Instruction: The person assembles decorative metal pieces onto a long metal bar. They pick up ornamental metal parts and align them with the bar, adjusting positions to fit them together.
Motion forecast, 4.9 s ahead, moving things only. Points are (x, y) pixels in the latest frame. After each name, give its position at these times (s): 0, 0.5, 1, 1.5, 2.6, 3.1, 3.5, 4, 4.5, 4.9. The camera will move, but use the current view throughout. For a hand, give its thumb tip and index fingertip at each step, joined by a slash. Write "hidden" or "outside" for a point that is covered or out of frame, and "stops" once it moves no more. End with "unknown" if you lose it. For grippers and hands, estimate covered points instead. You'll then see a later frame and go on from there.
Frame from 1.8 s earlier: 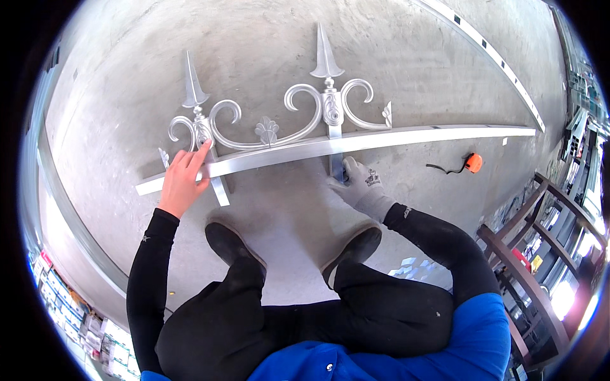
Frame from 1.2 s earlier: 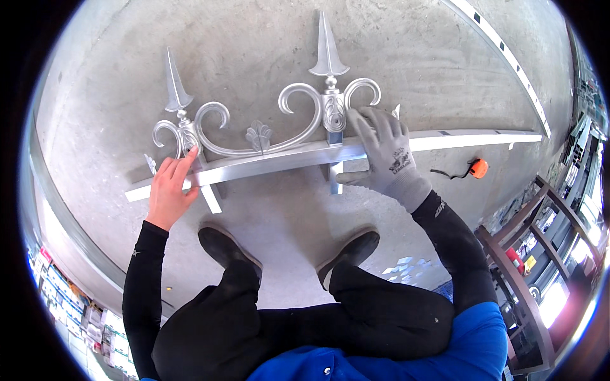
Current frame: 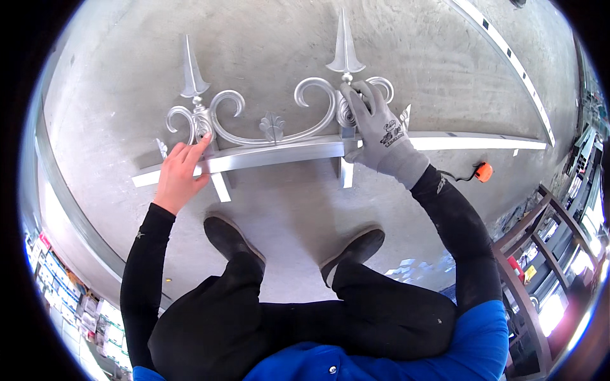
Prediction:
long silver metal bar: (346, 147) (347, 140) (352, 130) (349, 137) (348, 145) stops
left hand: (200, 173)/(209, 133) (206, 162)/(220, 141) (192, 173)/(175, 138) (173, 178)/(146, 145) (254, 241)/(252, 235) (250, 215)/(248, 210) (249, 216)/(247, 210) (252, 214)/(249, 209) (249, 214)/(247, 208) (240, 217)/(242, 206)
right hand: (351, 147)/(346, 87) (351, 140)/(345, 80) (358, 137)/(350, 80) (361, 146)/(346, 86) (310, 253)/(309, 238) (317, 250)/(317, 233) (317, 246)/(316, 230) stops

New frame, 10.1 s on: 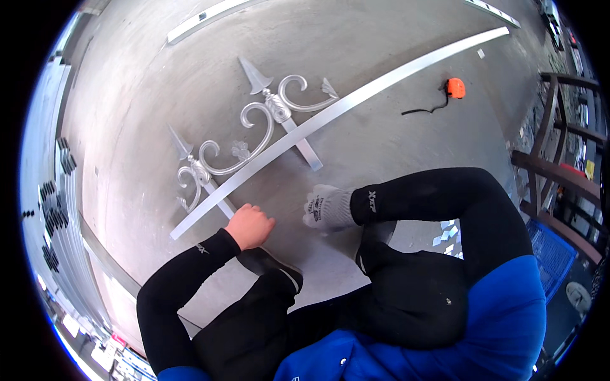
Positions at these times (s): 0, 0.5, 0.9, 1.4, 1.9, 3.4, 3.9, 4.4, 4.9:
silver spear-tipped scroll ornament: (199, 170) (199, 170) (199, 170) (202, 171) (200, 171) (201, 168) (198, 172) (165, 177) (165, 174)
short square metal tube: (220, 199) (220, 199) (220, 199) (220, 199) (220, 202) (264, 221) (309, 219) (386, 147) (402, 117)
left hand: (264, 234)/(262, 227) (268, 230)/(265, 227) (210, 185)/(203, 180) (212, 209)/(204, 180) (210, 206)/(211, 176) (216, 204)/(212, 174) (199, 188)/(199, 167) (166, 193)/(162, 165) (163, 188)/(159, 162)
right hand: (326, 229)/(323, 219) (330, 230)/(324, 215) (331, 228)/(325, 212) (275, 233)/(258, 219) (245, 233)/(235, 213) (301, 257)/(296, 246) (352, 229)/(351, 225) (400, 184)/(396, 167) (408, 156)/(413, 144)

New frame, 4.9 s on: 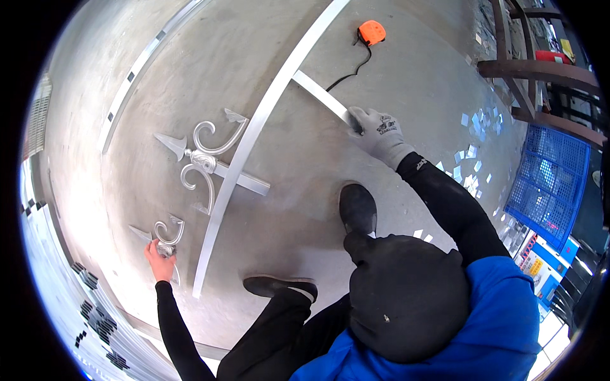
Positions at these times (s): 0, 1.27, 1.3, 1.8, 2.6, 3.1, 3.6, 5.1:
silver spear-tipped scroll ornament: (164, 247) (165, 250) (165, 250) (165, 250) (161, 251) (161, 251) (161, 251) (188, 82)
short square metal tube: (324, 97) (321, 91) (321, 91) (321, 89) (318, 86) (316, 83) (309, 71) (301, 75)
left hand: (169, 257)/(156, 239) (172, 258)/(157, 240) (172, 258)/(157, 240) (172, 259)/(157, 240) (253, 147)/(249, 116) (268, 133)/(270, 112) (249, 151)/(237, 120) (210, 87)/(191, 69)
right hand: (353, 130)/(354, 115) (349, 117)/(347, 96) (348, 117)/(345, 96) (349, 111)/(346, 92) (340, 108)/(342, 90) (341, 105)/(343, 88) (329, 94)/(332, 70) (323, 99)/(327, 80)

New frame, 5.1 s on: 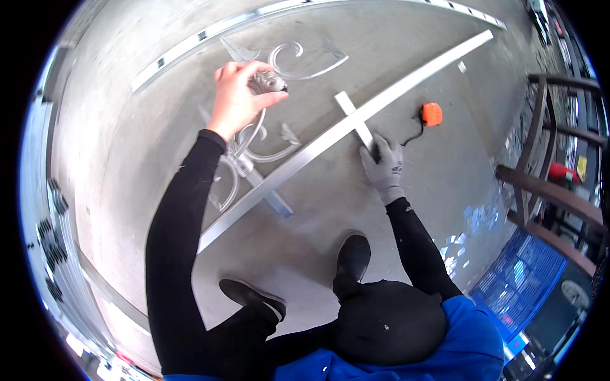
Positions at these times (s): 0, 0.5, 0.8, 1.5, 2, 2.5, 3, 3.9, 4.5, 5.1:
silver spear-tipped scroll ornament: (267, 83) (332, 80) (327, 83) (325, 85) (327, 87) (332, 93) (331, 92) (335, 94) (328, 92) (329, 92)
short square metal tube: (356, 122) (349, 129) (348, 127) (351, 122) (353, 124) (354, 127) (355, 126) (356, 128) (360, 135) (360, 135)
long silver metal bar: (263, 188) (263, 188) (263, 188) (263, 188) (263, 188) (263, 188) (280, 180) (309, 157) (259, 187) (259, 189)
left hand: (279, 96)/(269, 68) (321, 95)/(333, 74) (311, 107)/(330, 81) (316, 108)/(327, 77) (319, 108)/(331, 78) (330, 121)/(339, 89) (336, 135)/(340, 91) (342, 130)/(339, 78) (299, 135)/(296, 82) (237, 231)/(230, 196)
right hand: (363, 150)/(374, 135) (358, 155)/(367, 140) (357, 152)/(368, 137) (358, 150)/(369, 136) (359, 152)/(370, 137) (360, 153)/(371, 139) (361, 152)/(372, 136) (360, 153)/(372, 137) (361, 154)/(381, 115) (362, 123)/(314, 84)

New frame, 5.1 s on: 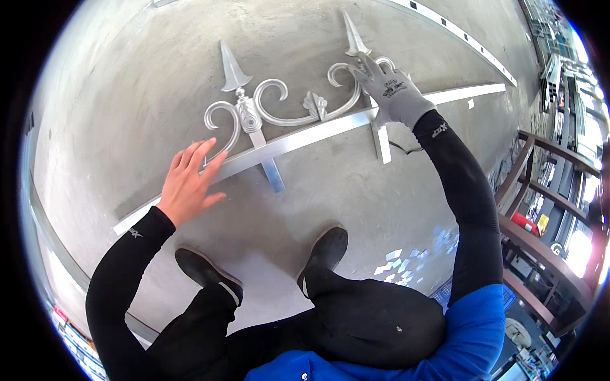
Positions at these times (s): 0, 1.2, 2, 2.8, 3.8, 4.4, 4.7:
silver spear-tipped scroll ornament: (369, 79) (368, 79) (369, 81) (316, 120) stops
silver spear-tipped scroll ornament: (248, 113) (249, 117) (250, 116) (195, 158) stops
long silver metal bar: (263, 152) (267, 154) (267, 153) (213, 193) (213, 192) (213, 188) (210, 184)
left hand: (215, 196)/(224, 152) (265, 165)/(267, 118) (263, 164)/(269, 127) (206, 205)/(211, 173) (206, 203)/(215, 161) (208, 202)/(218, 156) (204, 200)/(215, 144)
right hand: (380, 120)/(352, 66) (379, 117)/(351, 67) (378, 123)/(356, 71) (322, 173)/(304, 119) (306, 141)/(303, 120) (304, 137)/(303, 119) (333, 138)/(340, 117)

